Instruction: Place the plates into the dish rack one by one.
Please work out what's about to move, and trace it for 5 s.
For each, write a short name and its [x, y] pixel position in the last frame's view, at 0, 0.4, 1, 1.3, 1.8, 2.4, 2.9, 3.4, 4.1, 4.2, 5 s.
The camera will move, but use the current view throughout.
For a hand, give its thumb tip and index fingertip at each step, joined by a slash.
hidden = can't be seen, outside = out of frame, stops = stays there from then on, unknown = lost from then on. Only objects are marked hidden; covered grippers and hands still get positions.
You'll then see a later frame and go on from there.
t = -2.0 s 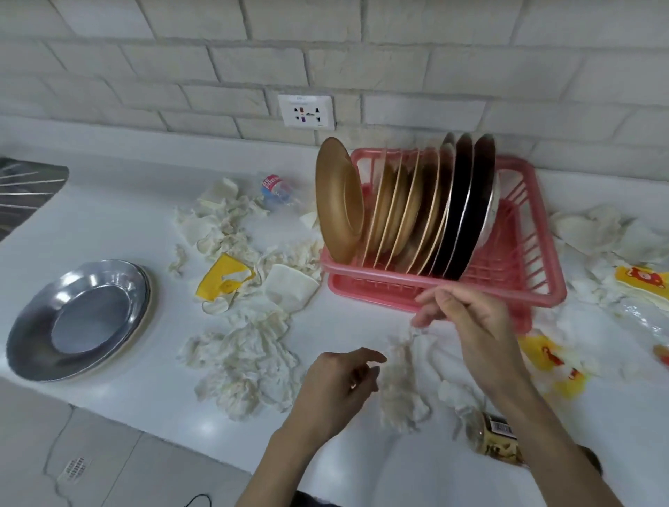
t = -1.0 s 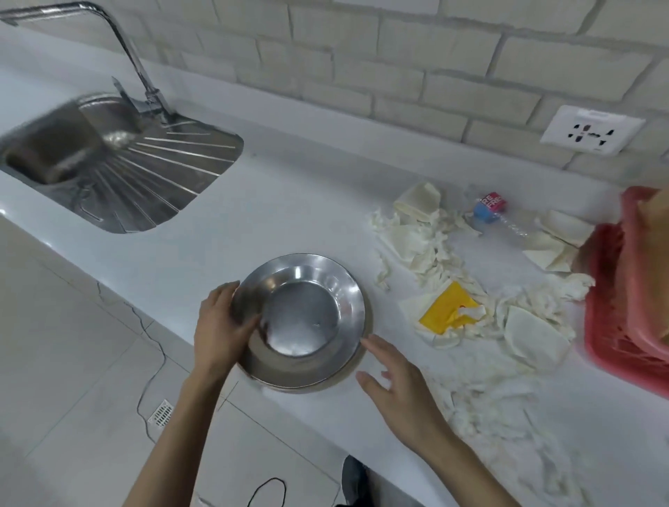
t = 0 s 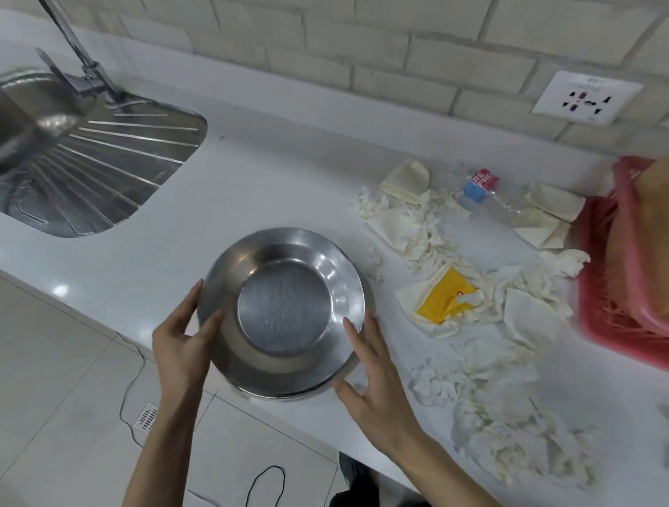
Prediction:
steel plate: [283, 310] [348, 296] outside outside outside outside outside outside outside outside hidden
left hand: [222, 314]/[201, 279] [280, 316]/[264, 275] outside/[570, 430] outside outside outside outside outside outside outside [393, 432]/[413, 431]
right hand: [335, 377]/[343, 313] [429, 351]/[448, 295] outside outside unknown

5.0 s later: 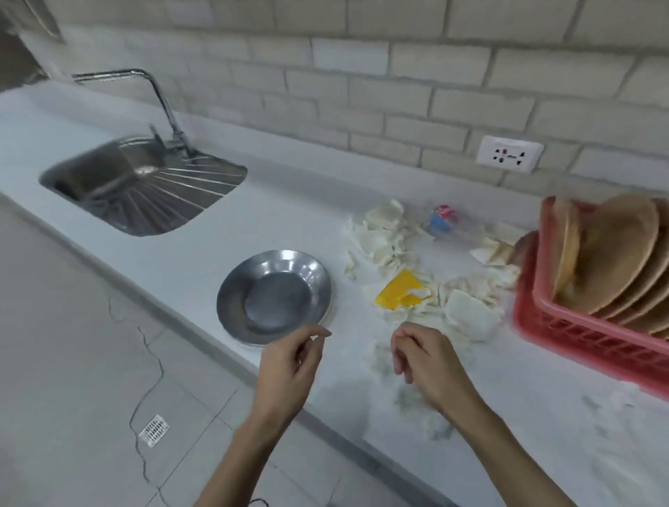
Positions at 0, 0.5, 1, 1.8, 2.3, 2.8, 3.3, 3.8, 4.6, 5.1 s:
steel plate: [275, 298] [288, 299] [287, 301] [366, 294] [554, 384] outside outside outside outside outside
left hand: [319, 338]/[332, 338] [227, 297]/[231, 279] [229, 291]/[232, 271] [295, 276]/[293, 255] [467, 348]/[470, 345] outside outside outside outside outside
right hand: [404, 345]/[397, 361] [311, 310]/[316, 279] [307, 308]/[312, 289] [422, 320]/[431, 289] outside outside outside outside outside outside

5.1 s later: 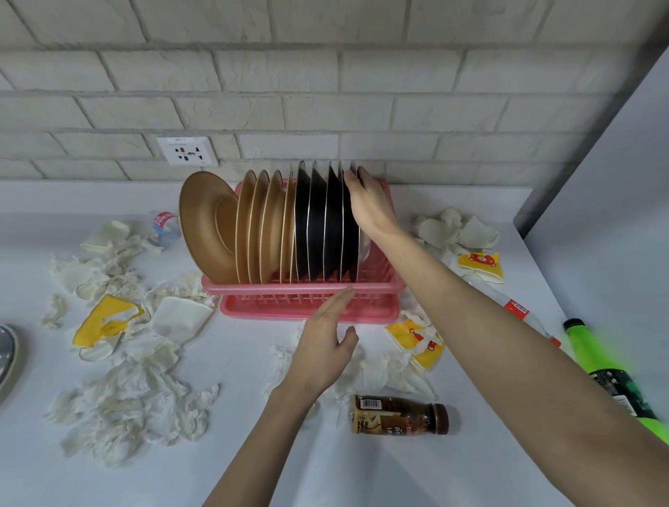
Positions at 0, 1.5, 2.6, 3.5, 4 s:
steel plate: [6, 358] [6, 358] [25, 347] [264, 333] [426, 306]
left hand: [348, 326]/[353, 285] outside outside [220, 370]/[217, 345] [366, 346]/[373, 331]
right hand: [344, 168]/[350, 174] outside [3, 356]/[0, 305] [229, 314]/[225, 214] [476, 260]/[452, 163]

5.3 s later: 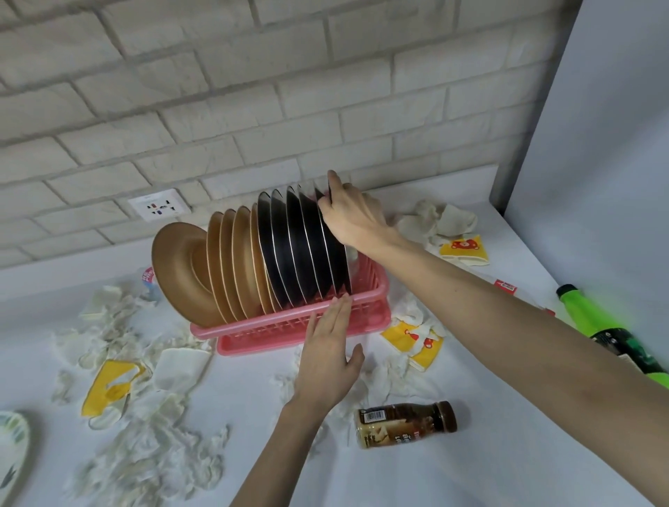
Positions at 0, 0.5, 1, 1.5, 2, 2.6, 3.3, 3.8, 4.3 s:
white plate with leaf pattern: [8, 452] [8, 452] [8, 452] [8, 452] outside outside [192, 440] [357, 403] [413, 236]
left hand: [358, 342]/[349, 292] [353, 338]/[347, 292] [255, 360]/[267, 354] [11, 490]/[15, 485] outside outside [78, 494]/[79, 471] [265, 434]/[280, 428] [340, 349]/[343, 309]
right hand: [328, 197]/[334, 170] [314, 189]/[328, 170] [249, 298]/[243, 296] [33, 451]/[78, 455] [4, 456]/[35, 419] [6, 443]/[10, 411] [200, 454]/[198, 391] [409, 423]/[387, 338] [459, 218]/[443, 147]

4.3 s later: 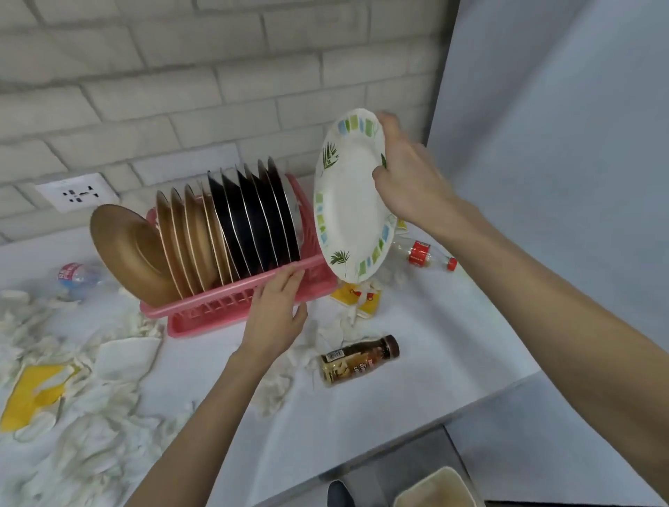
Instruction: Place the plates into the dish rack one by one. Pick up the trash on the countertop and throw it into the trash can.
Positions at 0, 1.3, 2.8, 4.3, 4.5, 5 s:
white plate with leaf pattern: [355, 195] [302, 202] [301, 194] stops
left hand: [300, 303]/[300, 269] [295, 310]/[301, 283] [291, 307]/[303, 293] outside outside outside/[16, 492]
right hand: [392, 169]/[375, 117] [288, 157]/[295, 136] [317, 189]/[319, 182] outside outside outside/[92, 472]

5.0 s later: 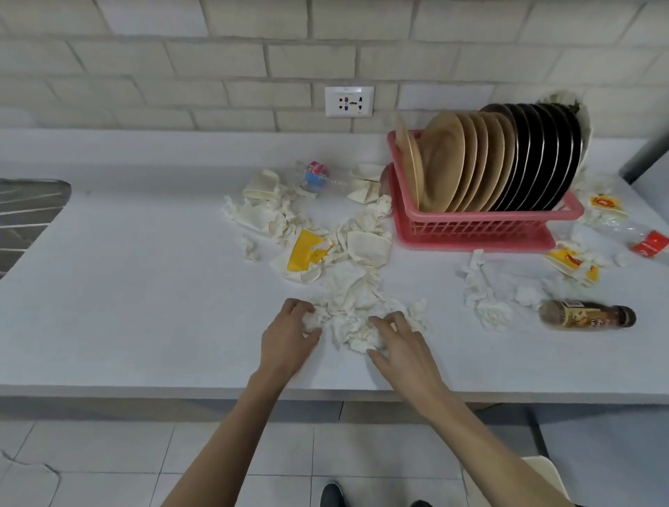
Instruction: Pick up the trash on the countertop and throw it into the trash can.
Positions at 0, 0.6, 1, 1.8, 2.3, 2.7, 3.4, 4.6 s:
small crumpled white tissue: [313, 319] [297, 339] [363, 351] [503, 396] [666, 477] outside [641, 497] hidden
large crumpled white tissue: [362, 333] [377, 328] [417, 344] [573, 403] outside outside outside [533, 479]
left hand: [319, 328]/[311, 311] [305, 341]/[311, 338] [381, 351]/[371, 346] [521, 400]/[513, 396] outside outside outside [520, 502]/[521, 499]
right hand: [372, 347]/[370, 318] [387, 334]/[396, 322] [427, 338]/[417, 334] [565, 387]/[559, 383] outside outside outside [558, 481]/[552, 475]

